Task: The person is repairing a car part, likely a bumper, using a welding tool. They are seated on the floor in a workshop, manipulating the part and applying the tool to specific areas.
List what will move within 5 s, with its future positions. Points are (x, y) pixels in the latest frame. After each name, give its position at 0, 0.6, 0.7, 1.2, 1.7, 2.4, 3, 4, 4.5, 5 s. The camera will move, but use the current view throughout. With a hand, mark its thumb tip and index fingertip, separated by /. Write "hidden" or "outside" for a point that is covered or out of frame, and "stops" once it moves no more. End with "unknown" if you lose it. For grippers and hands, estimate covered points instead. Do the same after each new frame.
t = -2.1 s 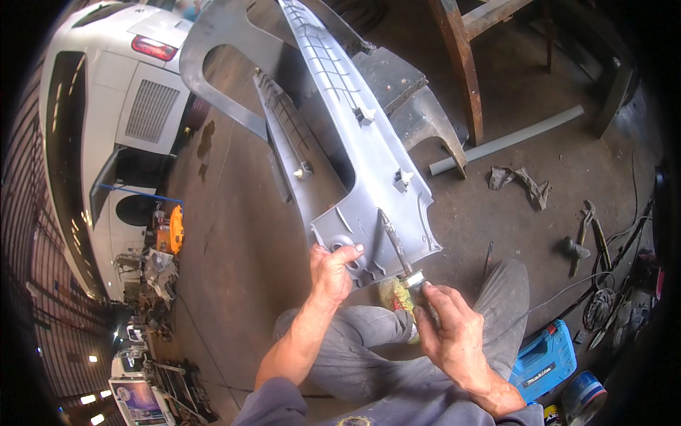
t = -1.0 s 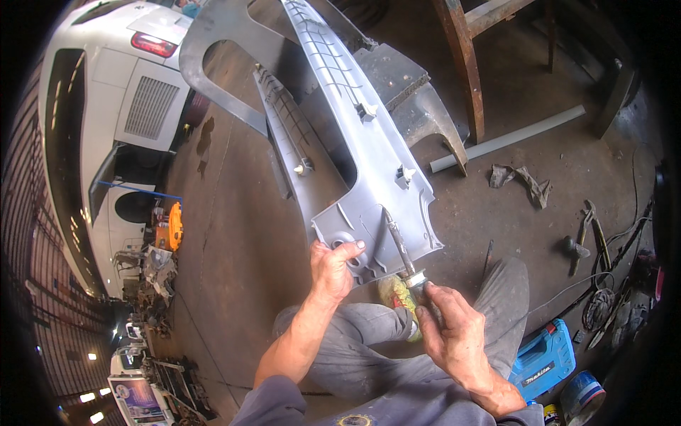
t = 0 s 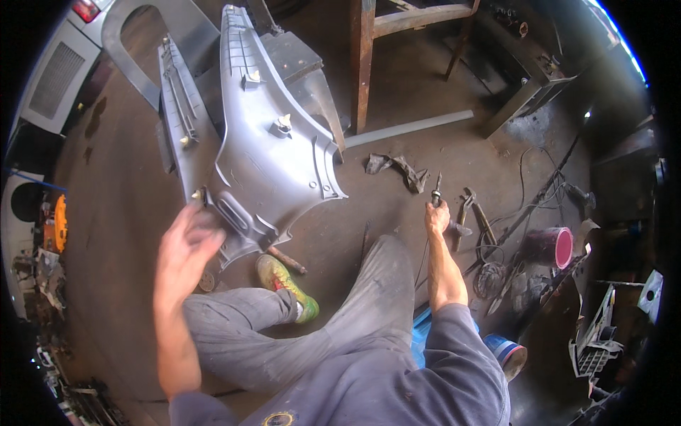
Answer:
gray plastic pillar trim panel with oval slot: (259, 144) (233, 147) (233, 147) (233, 147) (233, 147) (233, 147) (233, 147) (184, 176) (195, 168) (214, 167)
soldering iron: (436, 195) (426, 216) stops
small metal scraper: (459, 232) (459, 232) (459, 232) (459, 232) (459, 232) (459, 232) hidden (198, 205) (216, 190) (218, 223)
left hand: (217, 243)/(206, 211) outside/(163, 416) (140, 392)/(141, 383) (148, 312)/(151, 306) (171, 288)/(171, 272) (184, 312)/(182, 301) (336, 243)/(355, 222) (213, 227)/(211, 208) (231, 229)/(228, 212) (246, 226)/(236, 208)
right hand: (428, 203)/(438, 203) (363, 339)/(341, 330) outside outside outside (326, 366)/(312, 364) (457, 217)/(453, 224) (234, 210)/(205, 182) (251, 191)/(224, 167) (251, 200)/(226, 179)

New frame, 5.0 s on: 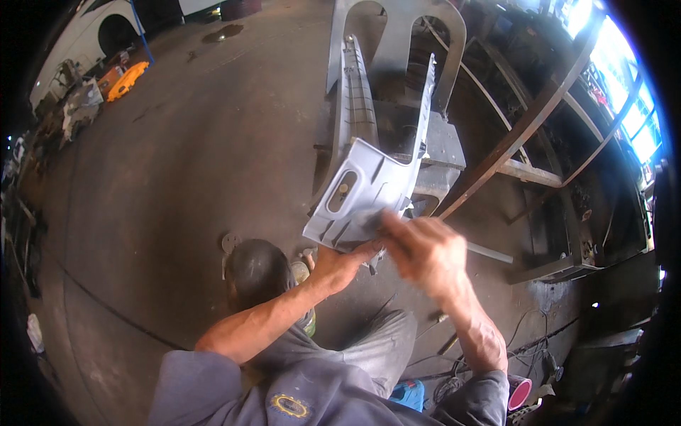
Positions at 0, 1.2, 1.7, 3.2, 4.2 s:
small metal scraper: (375, 222) (379, 223) (394, 263) (371, 220) (395, 221)
left hand: (374, 237)/(368, 218) (380, 244)/(373, 222) (372, 245)/(371, 227) (368, 230)/(362, 207) (362, 229)/(357, 213)
right hand: (402, 225)/(402, 200) (403, 229)/(403, 207) (390, 271)/(397, 245) (388, 237)/(379, 208) (382, 242)/(386, 213)

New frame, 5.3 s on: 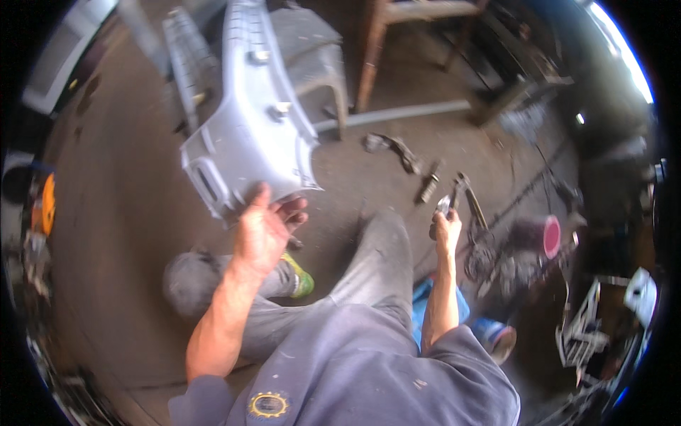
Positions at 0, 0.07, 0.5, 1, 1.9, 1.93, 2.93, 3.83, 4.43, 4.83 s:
gray plastic pillar trim panel with oval slot: (250, 122) (262, 111) (299, 100) (299, 100) (320, 110) (321, 109) (325, 69) (277, 157) (318, 161) (334, 156)
small metal scraper: (442, 211) (446, 233) hidden hidden hidden hidden hidden hidden hidden hidden
long thin dark strip: (362, 220) (362, 220) (362, 220) (362, 220) hidden hidden (395, 279) (452, 210) (397, 296) (421, 272)
left hand: (260, 184)/(285, 185) (267, 180)/(299, 186) (337, 206)/(342, 188) (284, 117)/(241, 87) (313, 149)/(297, 117) (314, 148)/(302, 119) (323, 94)/(305, 77) (267, 146)/(255, 134) (309, 205)/(294, 159) (329, 213)/(312, 170)
right hand: (433, 215)/(437, 211) (438, 236)/(443, 234) (432, 237)/(436, 239) (433, 198)/(442, 199) (358, 205)/(361, 209) (358, 205)/(361, 209) (389, 256)/(385, 243) (419, 208)/(413, 202) (365, 244)/(361, 231) (385, 230)/(380, 219)

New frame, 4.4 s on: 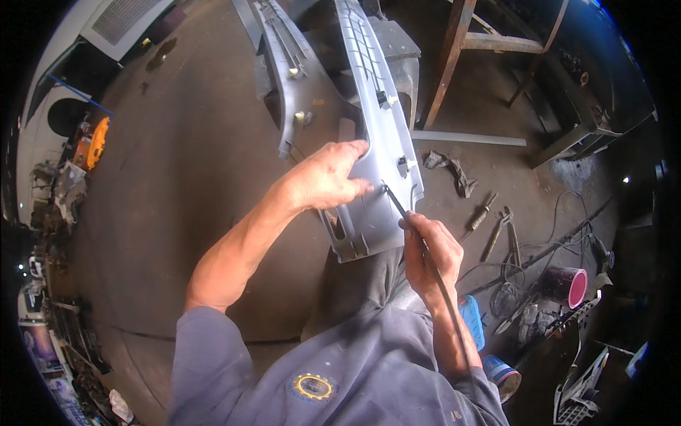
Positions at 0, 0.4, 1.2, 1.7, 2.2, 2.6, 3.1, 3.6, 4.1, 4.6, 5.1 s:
gray plastic pillar trim panel with oval slot: (384, 149) (398, 148) (407, 152) stops
long thin dark strip: (436, 272) (463, 258) (474, 258) (466, 254) (462, 253) (475, 239) (468, 258) (487, 177) (478, 267) (500, 219) (472, 258)
left hand: (368, 186)/(361, 145) (383, 198)/(375, 159) (408, 208)/(375, 193) (407, 205)/(382, 198) (408, 207)/(375, 195) (405, 206)/(386, 197) (410, 203)/(387, 193) (409, 201)/(393, 194) (406, 204)/(385, 195) (408, 199)/(391, 190) (411, 206)/(392, 193)
right hand: (412, 230)/(411, 216) (433, 221)/(430, 209) (428, 212)/(428, 203) (422, 201)/(423, 194) (436, 216)/(434, 205) (425, 197)/(427, 191) (436, 215)/(437, 204) (425, 181)/(427, 176) (437, 219)/(441, 207) (427, 188)/(427, 178) (435, 213)/(439, 203)

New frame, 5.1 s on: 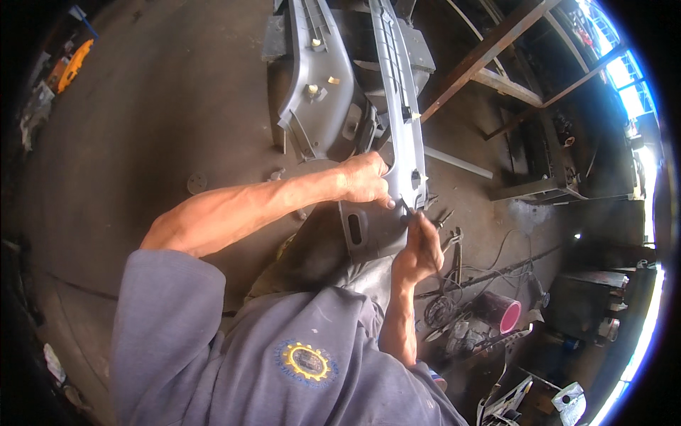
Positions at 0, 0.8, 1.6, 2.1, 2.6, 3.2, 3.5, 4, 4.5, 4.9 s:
gray plastic pillar trim panel with oval slot: (405, 160) (409, 158) (409, 156) (406, 159) (407, 156) (410, 155) (407, 152) (406, 157) (414, 158) (416, 144)
soldering iron: (441, 222) (441, 222) (441, 222) (441, 222) (441, 222) (441, 222) (441, 222) (441, 222) (441, 222) (454, 228)
long thin dark strip: (438, 272) (449, 273) (483, 207) (466, 252) (479, 202) (483, 222) (484, 229) (486, 239) hidden hidden
left hand: (390, 210)/(373, 193) (393, 204)/(380, 188) (398, 200)/(383, 190) (390, 201)/(377, 189) (396, 198)/(385, 189) (398, 197)/(384, 188) (394, 198)/(384, 188) (400, 192)/(384, 180) (399, 173)/(399, 170) (405, 169)/(398, 168)
right hand: (411, 223)/(418, 215) (415, 223)/(418, 213) (416, 192)/(416, 184) (414, 204)/(414, 199) (411, 192)/(412, 182) (408, 196)/(403, 191) (409, 191)/(409, 182) (451, 254)/(457, 250) (413, 247)/(424, 252) (423, 236)/(425, 239)

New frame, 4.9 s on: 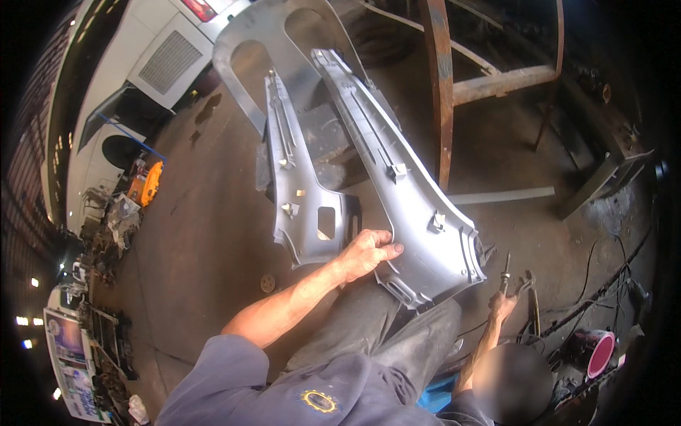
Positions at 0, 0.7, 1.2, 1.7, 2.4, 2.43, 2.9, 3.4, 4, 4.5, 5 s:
gray plastic pillar trim panel with oval slot: (410, 213) (441, 207) stops
soldering iron: (504, 281) (421, 348) (341, 325) (366, 318) (370, 313) (370, 313) (370, 311) (373, 310) stops
left hand: (399, 246)/(401, 244) (439, 237)/(425, 251) stops
right hand: (498, 288)/(503, 291) (426, 361)/(451, 354) (403, 330)/(425, 325) (404, 321)/(426, 317) stops

